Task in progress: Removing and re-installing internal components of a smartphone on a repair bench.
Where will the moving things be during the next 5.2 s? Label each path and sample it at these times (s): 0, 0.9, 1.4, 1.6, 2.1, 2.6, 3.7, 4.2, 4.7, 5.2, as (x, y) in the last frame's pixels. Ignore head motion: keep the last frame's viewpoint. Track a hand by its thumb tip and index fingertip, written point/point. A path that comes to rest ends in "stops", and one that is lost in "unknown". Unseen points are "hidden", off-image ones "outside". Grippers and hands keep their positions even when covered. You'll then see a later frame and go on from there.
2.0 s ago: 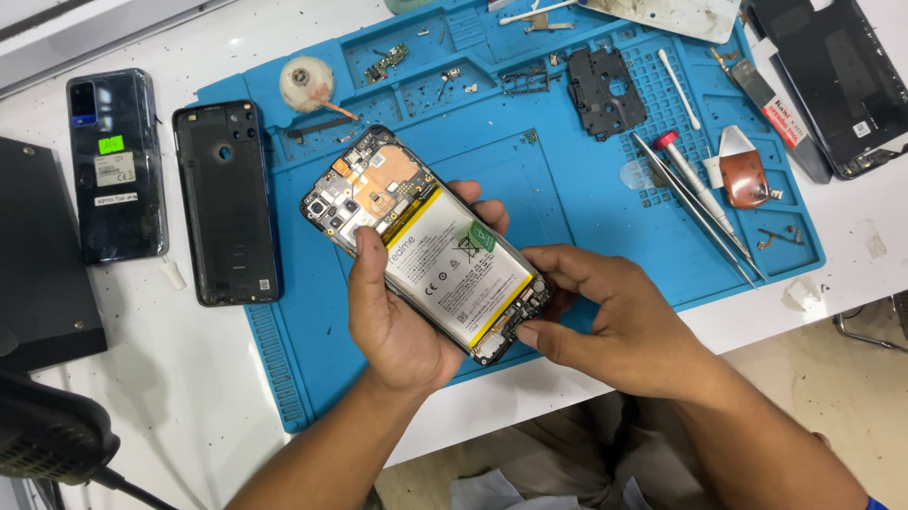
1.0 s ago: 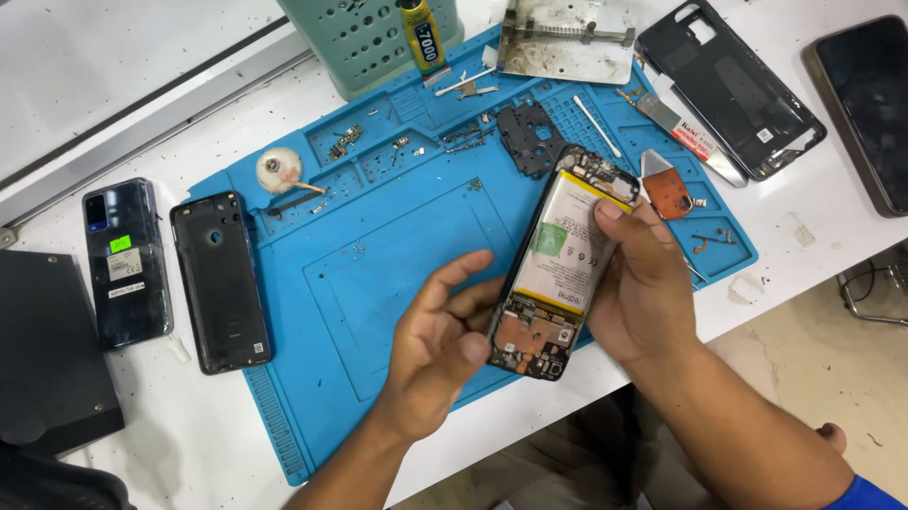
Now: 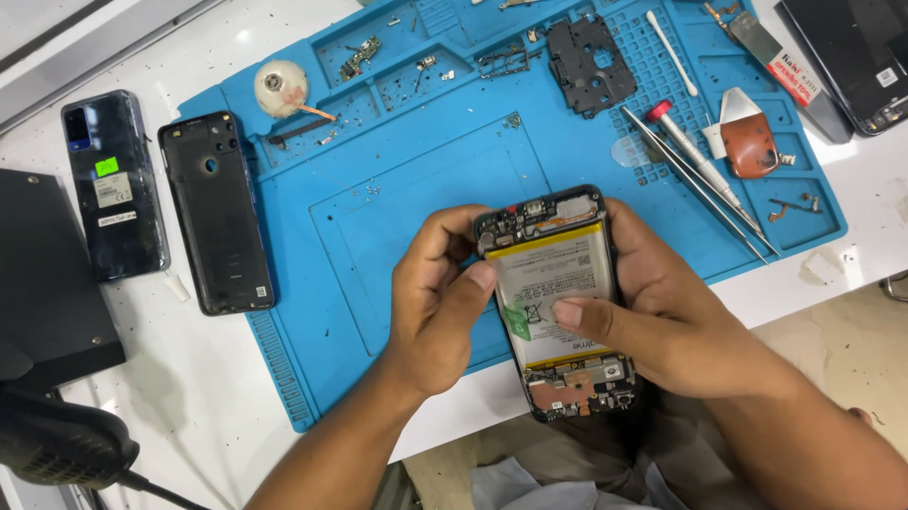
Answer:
opened smartphone with exposed battery: (558, 303) (526, 337) (522, 345) (521, 345) (523, 344) (529, 342) (525, 342) (522, 343) (521, 344) (515, 350)
left hand: (483, 263)/(497, 223) (482, 277)/(505, 246) (480, 279)/(501, 260) (479, 276)/(499, 261) (479, 277)/(506, 259) (482, 287)/(509, 255) (482, 283)/(503, 257) (481, 284)/(501, 264) stops
right hand: (557, 308)/(542, 226) (530, 349)/(522, 263) (528, 358)/(524, 269) (526, 357)/(519, 270) (528, 356)/(520, 269) (530, 356)/(522, 270) (525, 354)/(516, 278) (524, 356)/(513, 273) (521, 360)/(511, 274) (514, 364)/(505, 272)

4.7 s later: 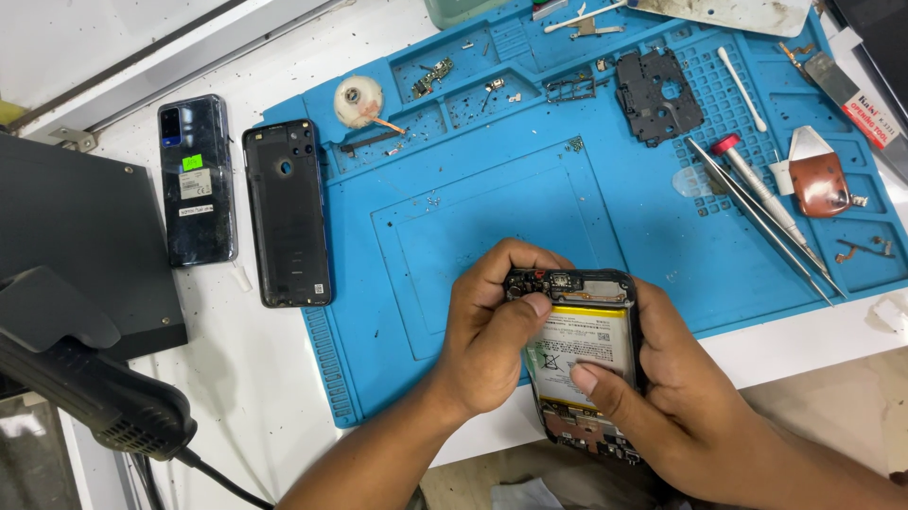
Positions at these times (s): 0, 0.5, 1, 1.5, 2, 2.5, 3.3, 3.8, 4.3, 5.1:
opened smartphone with exposed battery: (579, 361) (571, 367) (574, 363) (685, 264) (635, 234) (488, 263) (479, 261) (482, 262) (482, 257) (467, 248)
small black speaker cover: (631, 92) (631, 92) (631, 92) (631, 92) (631, 92) (631, 92) (625, 85) (682, 179) (670, 207) (557, 332)
left hand: (539, 302)/(563, 281) (534, 302)/(555, 285) (538, 297)/(556, 282) (623, 338)/(630, 294) (485, 280)/(546, 219) (498, 280)/(528, 209) (484, 267)/(525, 212) (482, 266)/(525, 210) (475, 260)/(525, 204) (463, 255)/(522, 201)
right hand: (580, 377)/(571, 292) (572, 380)/(566, 289) (573, 375)/(570, 287) (710, 256)/(737, 200) (737, 252)/(725, 181) (589, 381)/(550, 303) (628, 111)/(660, 100) (721, 191)/(700, 174) (712, 211)/(690, 203) (598, 318)/(589, 298)

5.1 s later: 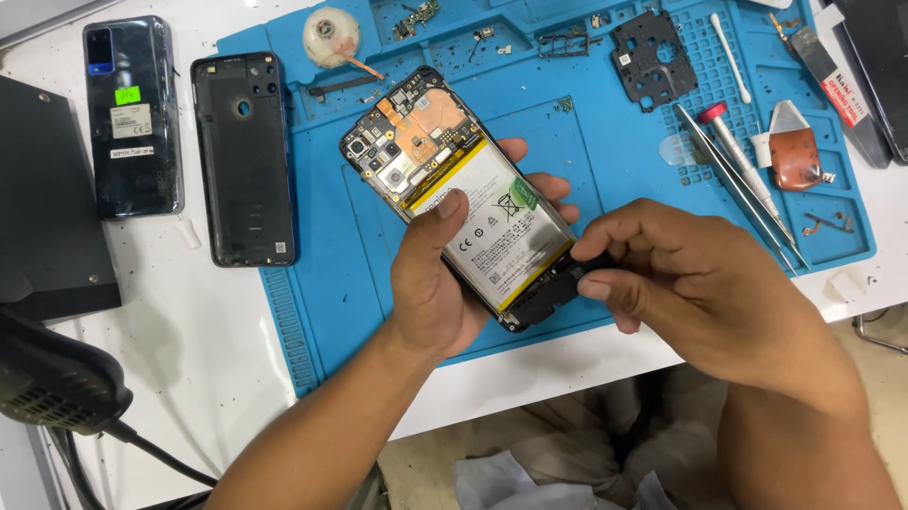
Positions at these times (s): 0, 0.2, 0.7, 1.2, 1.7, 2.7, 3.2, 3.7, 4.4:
opened smartphone with exposed battery: (460, 197) (461, 200) (462, 201) (464, 196) (450, 197) (447, 190) (480, 138) (498, 134) (469, 140)
small black speaker cover: (546, 295) (541, 298) (533, 302) (538, 298) (527, 293) (535, 279) (584, 243) (590, 255) (595, 252)
left hand: (458, 200)/(520, 150) (457, 202)/(524, 154) (457, 204)/(526, 160) (458, 203)/(526, 158) (440, 195)/(513, 157) (432, 186)/(503, 156) (556, 279)/(584, 203) (563, 273)/(596, 198) (570, 266)/(569, 211)
right hand: (588, 281)/(579, 261) (581, 280)/(563, 269) (565, 292)/(548, 271) (531, 308)/(569, 261) (513, 305)/(579, 249) (520, 276)/(574, 228) (580, 227)/(604, 178) (610, 238)/(581, 193) (590, 262)/(572, 210)

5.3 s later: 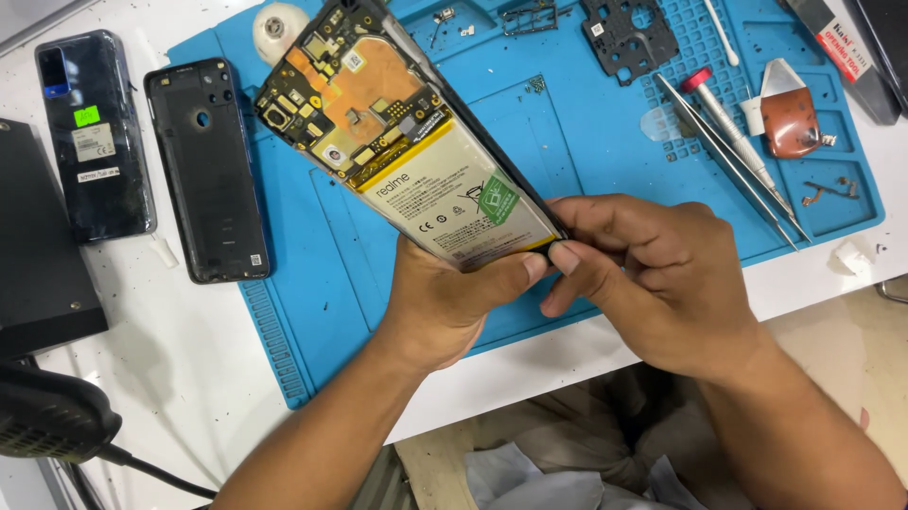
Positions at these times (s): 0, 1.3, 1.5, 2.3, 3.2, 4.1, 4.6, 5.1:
opened smartphone with exposed battery: (411, 149) (442, 135) (473, 162) (445, 211) (450, 212) (475, 202) (483, 197) (455, 184)
small black speaker cover: (539, 251) (543, 259) (561, 267) (504, 323) (504, 326) (526, 326) (531, 316) (518, 303)
left hand: (539, 263)/(520, 207) (535, 264)/(538, 205) (500, 247)/(535, 187) (434, 182)/(438, 148) (424, 181)/(436, 160) (489, 237)/(517, 147) (495, 230)/(514, 159) (471, 217)/(492, 137)
right hand: (559, 251)/(540, 225) (567, 242)/(545, 207) (606, 220)/(588, 191) (551, 312)/(552, 298) (553, 321)/(554, 306) (576, 220)/(601, 276) (548, 240)/(577, 276) (548, 271)/(530, 244)

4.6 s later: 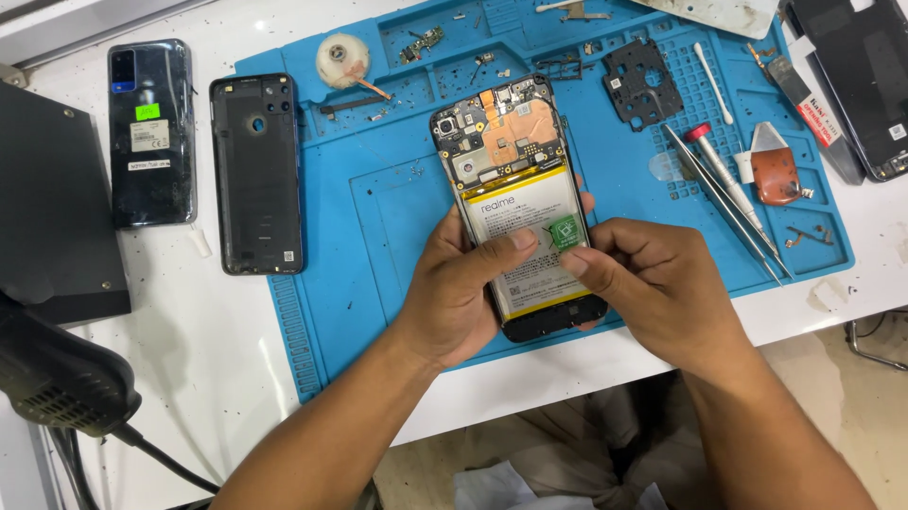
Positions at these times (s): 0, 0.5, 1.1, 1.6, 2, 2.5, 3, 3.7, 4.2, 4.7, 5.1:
opened smartphone with exposed battery: (519, 210) (498, 195) (656, 261) (582, 257) (565, 247) stops
small black speaker cover: (555, 319) (546, 304) (789, 276) (693, 264) (674, 232) (663, 235) (663, 235) hidden hidden hidden hidden
black plastic motherboard cover plate: (641, 84) (641, 84) (641, 84) (641, 84) (641, 84) (640, 76) (606, 109) (505, 266) (519, 269) (513, 272) (511, 275)
left hand: (534, 237)/(550, 179) (516, 222)/(532, 158) (422, 176)/(523, 168) (549, 303)/(547, 205) (557, 303)/(531, 204) (567, 314)/(530, 205) (523, 226)/(522, 183) (506, 208)/(515, 223) (528, 226)/(520, 232) (543, 336)/(511, 236) (526, 324)/(516, 238)
right hand: (570, 255)/(592, 290) (571, 280)/(553, 257) (763, 251)/(719, 211) (665, 243)/(650, 219) (730, 170)/(724, 152) (616, 113)/(679, 64) (619, 121)/(631, 140) (580, 242)/(579, 206) (579, 234)/(586, 205) stops

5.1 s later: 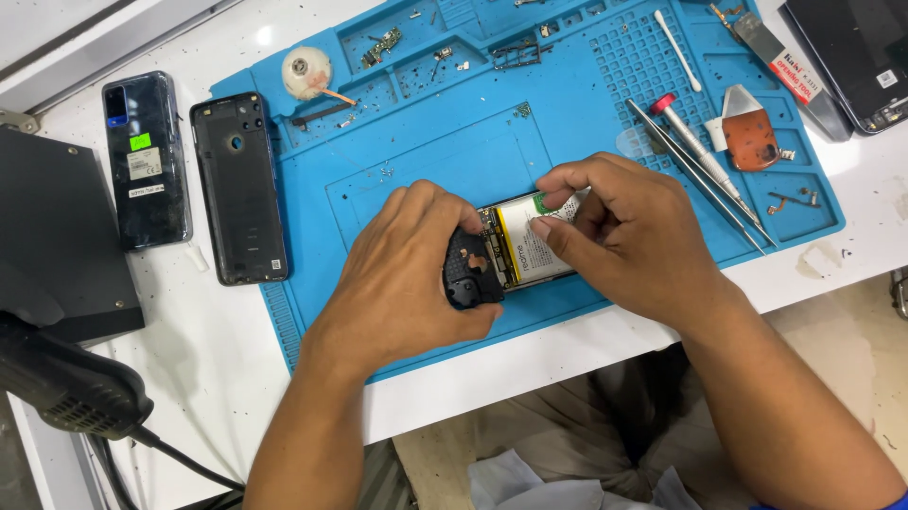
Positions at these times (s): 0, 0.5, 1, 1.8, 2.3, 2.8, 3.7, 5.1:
black plastic motherboard cover plate: (470, 268) (469, 261) (471, 251) (445, 273) (448, 269) (446, 271) (465, 294) (473, 250)
left hand: (491, 314)/(475, 231) (490, 313)/(478, 236) (498, 306)/(481, 213) (463, 327)/(470, 214) (468, 323)/(475, 221) (465, 323)/(467, 220) (485, 326)/(469, 221) (491, 292)/(483, 202)
right hand: (539, 222)/(543, 192) (543, 223)/(547, 194) (544, 223)/(547, 197) (546, 222)/(546, 198) (547, 224)/(545, 194) (548, 223)/(546, 196) (535, 240)/(521, 198) (543, 239)/(531, 196)

